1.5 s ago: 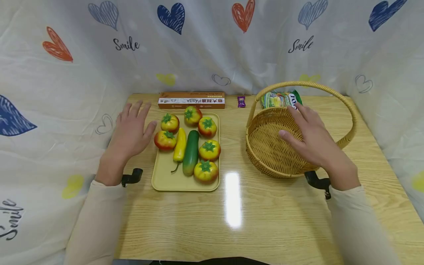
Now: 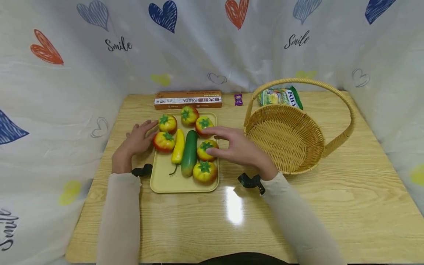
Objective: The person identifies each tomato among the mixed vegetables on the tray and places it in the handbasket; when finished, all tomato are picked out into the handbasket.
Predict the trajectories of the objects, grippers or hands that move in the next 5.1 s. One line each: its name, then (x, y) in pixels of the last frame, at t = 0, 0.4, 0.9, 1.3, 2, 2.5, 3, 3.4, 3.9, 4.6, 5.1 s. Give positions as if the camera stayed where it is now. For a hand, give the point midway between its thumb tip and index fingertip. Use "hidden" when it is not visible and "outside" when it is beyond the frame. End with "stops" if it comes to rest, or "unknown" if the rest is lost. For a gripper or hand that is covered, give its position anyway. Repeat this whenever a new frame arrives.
yellow-red tomato: (207, 150) (207, 150) (208, 151) (207, 151) (242, 131) (258, 135) (262, 140) (257, 138) stops
right hand: (202, 142) (202, 144) (206, 149) (206, 149) (244, 129) (259, 134) (259, 133) (258, 136) (241, 151) (204, 170) (205, 172)

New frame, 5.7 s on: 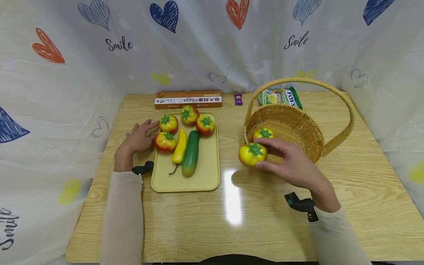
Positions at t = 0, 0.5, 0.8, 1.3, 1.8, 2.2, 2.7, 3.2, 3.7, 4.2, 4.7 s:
yellow-red tomato: (252, 154) (274, 150) (266, 151) (264, 149) stops
yellow-red tomato: (206, 125) (206, 125) (206, 125) (206, 125) (206, 125) (206, 125) (206, 125) (205, 124) (205, 123) (222, 133) (274, 144)
right hand: (254, 155) (275, 149) (266, 149) (263, 142) (247, 138) (221, 129) (202, 120) (204, 121) (205, 122) (223, 131) (276, 144)

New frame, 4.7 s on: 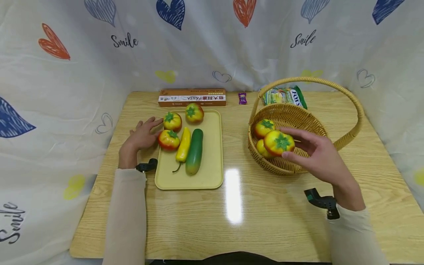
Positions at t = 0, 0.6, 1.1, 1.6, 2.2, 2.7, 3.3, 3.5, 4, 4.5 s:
yellow-red tomato: (279, 144) (288, 158) (270, 152) stops
yellow-red tomato: (194, 113) (194, 113) (194, 113) (194, 113) (194, 113) (194, 113) (194, 113) (194, 113) (196, 113) (234, 135)
right hand: (281, 143) (285, 157) (270, 151) (268, 140) (228, 124) (200, 108) (190, 108) (191, 109) (193, 111) (235, 132)

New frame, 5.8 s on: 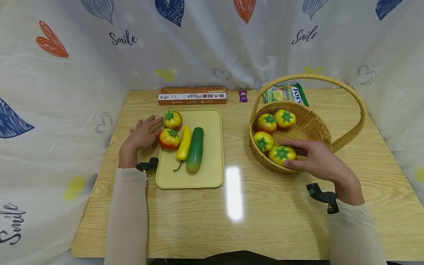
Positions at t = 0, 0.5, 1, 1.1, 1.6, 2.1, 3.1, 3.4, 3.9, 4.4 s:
yellow-red tomato: (170, 138) (170, 138) (170, 138) (170, 138) (170, 138) (170, 138) (168, 140) (183, 143) (255, 145) (307, 154)
right hand: (280, 154) (278, 148) (241, 137) (229, 137) (185, 136) (168, 137) (163, 140) (181, 141) (256, 146) (304, 152)

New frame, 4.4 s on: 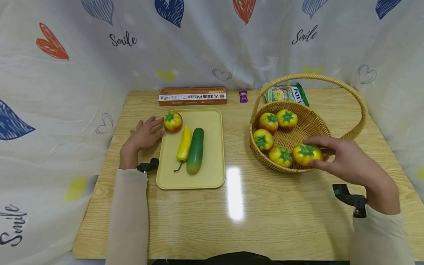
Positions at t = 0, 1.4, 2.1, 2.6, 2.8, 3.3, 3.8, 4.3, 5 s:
yellow-red tomato: (307, 155) (294, 158) stops
yellow-red tomato: (173, 121) (173, 121) (173, 121) (173, 121) (173, 121) (173, 117) (173, 117) (180, 121) (284, 130)
right hand: (305, 152) (273, 139) (206, 117) (175, 116) (172, 119) (170, 114) (170, 115) (179, 118) (282, 130)

